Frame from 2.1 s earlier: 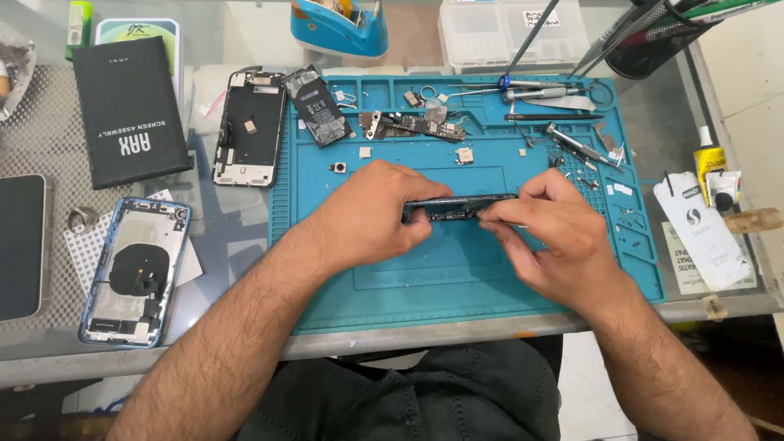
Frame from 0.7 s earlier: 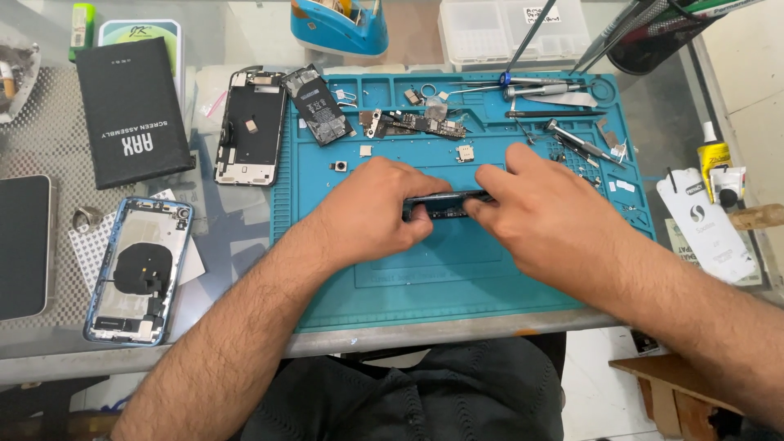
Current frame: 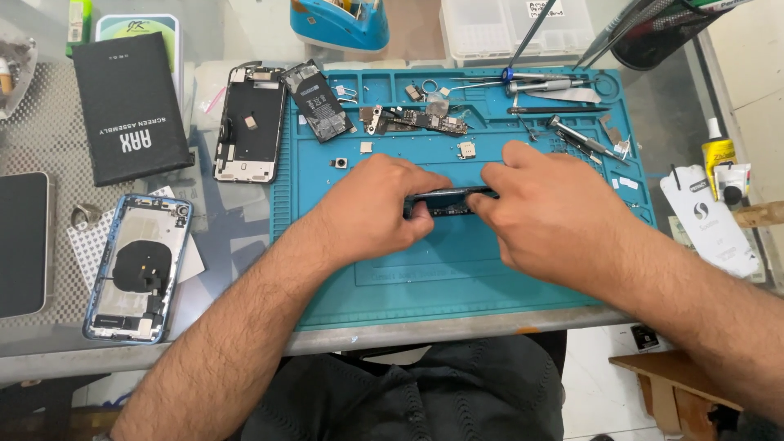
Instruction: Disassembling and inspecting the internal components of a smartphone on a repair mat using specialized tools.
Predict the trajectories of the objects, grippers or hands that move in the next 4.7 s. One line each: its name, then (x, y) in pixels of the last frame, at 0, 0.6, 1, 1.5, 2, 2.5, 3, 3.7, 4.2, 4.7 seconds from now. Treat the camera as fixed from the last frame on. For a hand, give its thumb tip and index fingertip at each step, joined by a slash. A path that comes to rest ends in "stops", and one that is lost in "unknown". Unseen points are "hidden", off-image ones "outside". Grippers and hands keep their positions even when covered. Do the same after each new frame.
black phone back housing: (451, 201) (451, 201) (451, 201) (449, 201) (451, 201) (452, 202) (448, 203) (450, 201) (455, 159) (470, 160)
metal tweezers: hidden hidden hidden hidden hidden hidden hidden hidden (583, 131) (536, 161)
left hand: (420, 211)/(450, 202) (420, 211)/(446, 204) (421, 210)/(450, 202) (420, 211)/(450, 203) (419, 211)/(444, 208) (419, 212)/(447, 208) (419, 213)/(446, 205) (419, 211)/(449, 202) (428, 176)/(447, 161) (450, 179)/(469, 150)
right hand: (496, 222)/(486, 211) (501, 207)/(483, 206) (501, 213)/(485, 204) (503, 212)/(493, 209) (506, 216)/(485, 200) (496, 209)/(484, 204) (498, 211)/(476, 203) (506, 215)/(475, 201) (596, 148)/(603, 138) (501, 169)/(510, 152)

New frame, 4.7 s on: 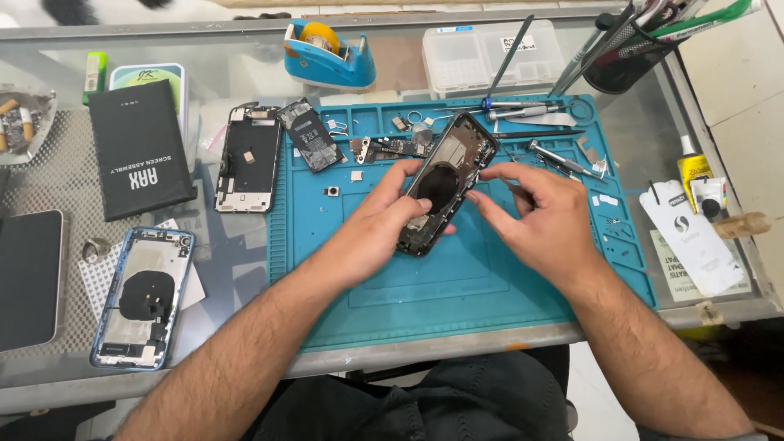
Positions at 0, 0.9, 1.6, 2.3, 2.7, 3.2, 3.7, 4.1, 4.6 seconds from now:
black phone back housing: (446, 184) (454, 235) (448, 241) (437, 221) (437, 220) (433, 219) (435, 221) (431, 216) (421, 216)
metal tweezers: (508, 183) (503, 220) (504, 219) (531, 197) (514, 206) (519, 199) (520, 189) (519, 162) (475, 203)
left hand: (426, 202)/(445, 174) (455, 263)/(466, 201) (448, 254)/(476, 223) (439, 229)/(460, 198) (440, 234)/(453, 201) (435, 229)/(454, 201) (436, 232)/(459, 194) (430, 222)/(457, 202) (431, 203)/(428, 239)
right hand: (478, 191)/(484, 175) (476, 196)/(474, 191) (471, 203)/(482, 208) (524, 203)/(519, 195) (518, 211)/(513, 200) (520, 205)/(512, 195) (515, 204)/(512, 192) (516, 186)/(513, 170) (484, 201)/(479, 193)

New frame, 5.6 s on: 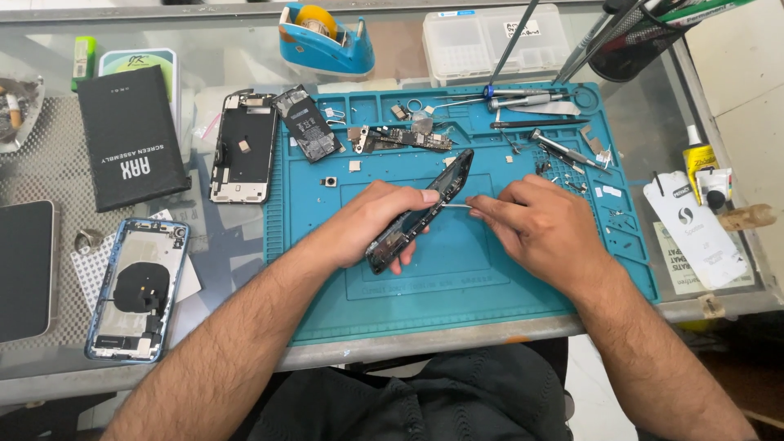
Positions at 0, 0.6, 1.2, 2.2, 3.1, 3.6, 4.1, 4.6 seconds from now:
black phone back housing: (421, 212) (423, 211) (423, 200) (446, 211) (431, 219) (432, 218) (433, 220) (425, 207)
metal tweezers: (466, 206) (463, 208) (521, 182) (525, 176) (512, 173) (474, 192) (469, 197) (519, 191)
left hand: (435, 197)/(429, 237) (438, 199)/(428, 239) (422, 182)/(443, 227) (442, 183)/(466, 237) (445, 195)/(452, 190) (446, 195)/(453, 193) (448, 196)/(451, 191) (423, 180)/(455, 215)
right hand: (476, 208)/(474, 208) (474, 210)/(471, 211) (496, 197)/(497, 180) (488, 201)/(485, 197) (519, 179)/(524, 171) (493, 193)/(487, 188) (489, 201)/(485, 202) (503, 200)/(501, 179)

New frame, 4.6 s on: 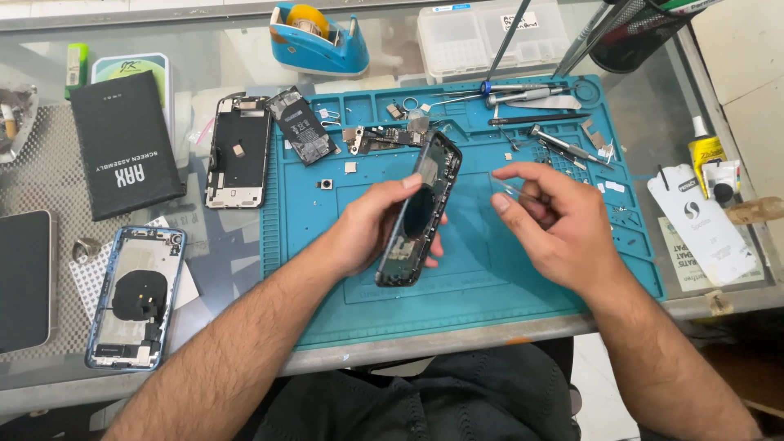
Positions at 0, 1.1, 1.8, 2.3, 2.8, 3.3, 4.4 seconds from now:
black phone back housing: (419, 208) (432, 220) (416, 199) (366, 238) (75, 153) (108, 135) (105, 157)
metal tweezers: (514, 190) (527, 178) (542, 175) (537, 183) (530, 186) (525, 189) (521, 199)
small black side button: hidden hidden (487, 191) (486, 195) (482, 198) (479, 202) (475, 209)
left hand: (415, 181)/(450, 215) (421, 182)/(460, 241) (403, 155)/(452, 203) (329, 201)/(374, 213) (6, 122)/(8, 172) (97, 131)/(65, 144) (180, 274)/(124, 290)
right hand: (498, 199)/(496, 178) (484, 205)/(479, 200) (500, 188)/(500, 184) (497, 186)/(495, 190) (491, 190)/(490, 194) (491, 194)/(489, 197) (486, 202)/(482, 202)

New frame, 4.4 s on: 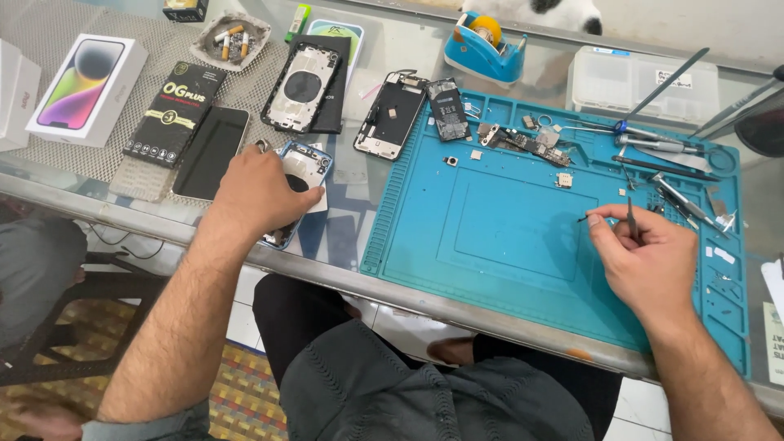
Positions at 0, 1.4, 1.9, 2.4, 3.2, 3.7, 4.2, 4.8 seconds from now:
blue phone back housing: (294, 186) (507, 180) (508, 184) (509, 184) (502, 182) (507, 193) (499, 190) (502, 196)
metal tweezers: (632, 222) (601, 175) (596, 176) (594, 177) (586, 180) (605, 175) (700, 139) (690, 156)
small black side button: (582, 219) (544, 188) (540, 189) (539, 188) hidden hidden hidden hidden
left hand: (321, 188)/(277, 186) (538, 194)/(495, 128) (538, 200)/(495, 135) (550, 199)/(501, 139) (541, 196)/(498, 138) (530, 195)/(509, 147) (524, 200)/(489, 140) (518, 216)/(504, 141)
right hand: (596, 215)/(591, 215) (554, 188)/(554, 185) (552, 190)/(550, 188) (550, 187)/(548, 185) (538, 190)/(537, 188) (548, 195)/(544, 185) (719, 138)/(647, 136) (705, 165)/(697, 156)

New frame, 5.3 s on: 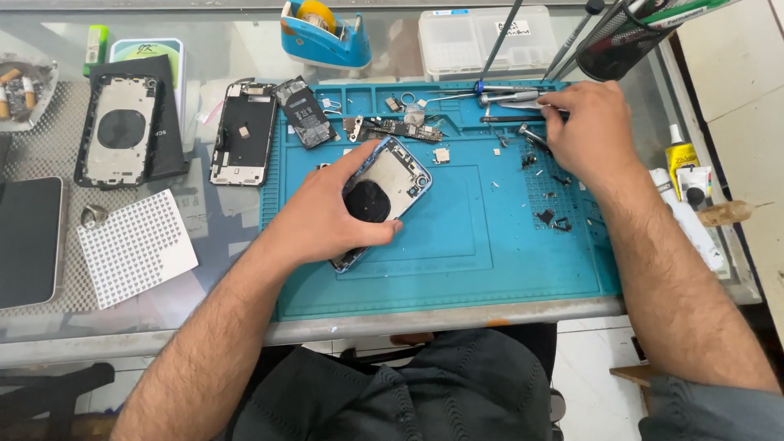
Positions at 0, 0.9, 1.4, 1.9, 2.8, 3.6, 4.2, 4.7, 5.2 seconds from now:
blue phone back housing: (377, 202) (379, 207) (379, 202) (379, 199) (384, 217) (391, 220) (404, 224) stops
tiny silver clip: (495, 185) (492, 184) (488, 172) (420, 160) (403, 176) (403, 170) (402, 179) hidden hidden
left hand: (395, 230)/(375, 140) (397, 236)/(379, 157) (400, 233)/(366, 153) (389, 173)/(383, 156) (377, 187)/(384, 210) (360, 162)/(420, 174) (406, 186)/(415, 199) (411, 186)/(415, 194) (415, 192)/(417, 193)
right hand: (546, 108)/(540, 101) (499, 187)/(493, 184) (497, 178)/(497, 171) (432, 167)/(430, 157) (423, 184)/(424, 169) (424, 179)/(432, 168) (423, 187)/(446, 182) (423, 185)/(446, 179) (416, 189)/(443, 190)

